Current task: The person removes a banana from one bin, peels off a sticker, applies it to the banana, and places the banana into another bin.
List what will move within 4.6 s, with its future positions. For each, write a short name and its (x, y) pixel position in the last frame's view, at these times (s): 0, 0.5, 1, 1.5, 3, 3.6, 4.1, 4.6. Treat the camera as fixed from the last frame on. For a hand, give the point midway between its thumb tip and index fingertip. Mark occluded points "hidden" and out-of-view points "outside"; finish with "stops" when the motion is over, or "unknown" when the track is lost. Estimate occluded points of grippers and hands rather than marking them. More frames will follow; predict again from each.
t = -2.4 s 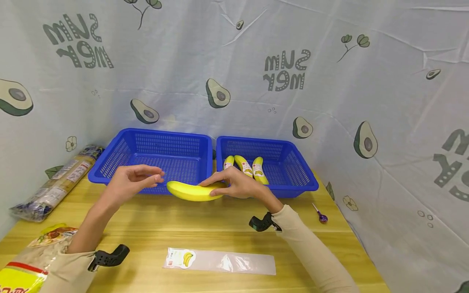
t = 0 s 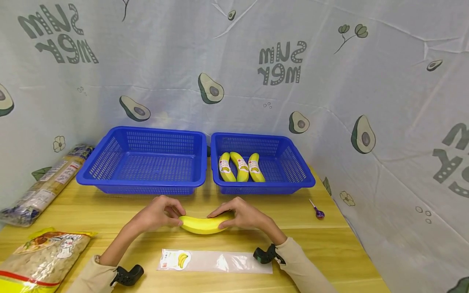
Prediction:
white banana label sticker: (176, 260) (176, 260) (176, 260) (176, 260) (184, 257) (197, 223) (200, 225) (205, 223)
glossy sticker backing strip: (216, 261) (216, 261) (216, 261) (216, 261) (223, 258) (228, 230) (230, 229) (236, 227)
left hand: (191, 223) (192, 222) (190, 221) (189, 221) (181, 224) (190, 218) (194, 222) (201, 222)
right hand: (221, 225) (220, 224) (216, 222) (206, 253) (214, 253) (224, 226) (224, 223) (208, 220)

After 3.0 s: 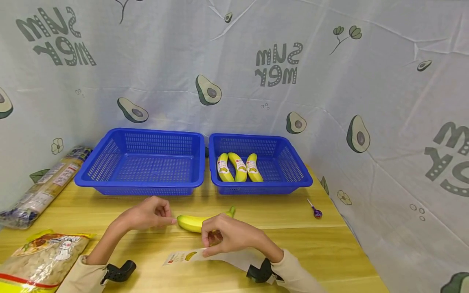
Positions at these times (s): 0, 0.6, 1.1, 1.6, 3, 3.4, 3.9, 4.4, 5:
white banana label sticker: (182, 257) (196, 223) (199, 225) (204, 223) (205, 226) (206, 227) stops
glossy sticker backing strip: (222, 257) (227, 230) (228, 228) (235, 227) (237, 229) (237, 230) (234, 245) (233, 261) (233, 261)
left hand: (179, 225) (188, 218) (193, 223) (200, 222) (202, 224) (201, 228) (198, 239) (191, 251) (201, 225)
right hand: (213, 253) (223, 225) (223, 223) (207, 220) (212, 222) (215, 223) (219, 221) (219, 221) (215, 220)

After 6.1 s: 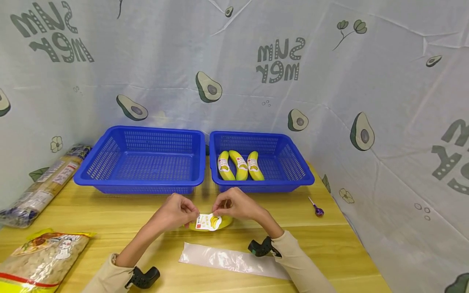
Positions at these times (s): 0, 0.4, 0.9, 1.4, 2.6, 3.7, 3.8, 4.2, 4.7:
yellow banana: (208, 223) (208, 223) (208, 223) (208, 223) (208, 224) (211, 226) (212, 226) (217, 227) (231, 225)
white banana label sticker: (208, 222) (208, 222) (208, 222) (208, 224) (208, 225) (210, 226) (211, 226) (213, 226) (227, 224)
left hand: (204, 219) (203, 219) (201, 220) (200, 220) (206, 227) (210, 227) (210, 226) (212, 226) (213, 209)
right hand: (221, 216) (221, 216) (220, 216) (218, 218) (218, 227) (214, 222) (214, 222) (218, 224) (232, 219)

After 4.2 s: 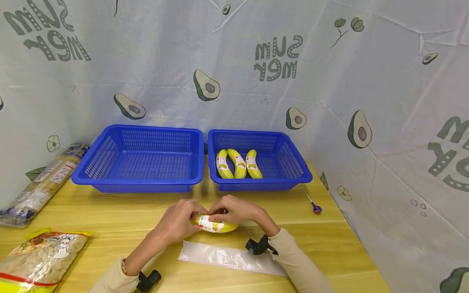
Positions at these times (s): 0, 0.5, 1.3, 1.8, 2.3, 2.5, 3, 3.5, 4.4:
yellow banana: (215, 225) (229, 223) (246, 189) (253, 163) (258, 152) (260, 151) (260, 150) (264, 156) hidden
white banana label sticker: (212, 224) (226, 222) (243, 185) (250, 158) (255, 146) (257, 145) (258, 143) (261, 151) hidden
left hand: (211, 224) (211, 208) (225, 184) stops
right hand: (216, 223) (231, 217) (252, 180) (260, 153) (265, 142) (267, 141) (269, 140) (272, 149) unknown

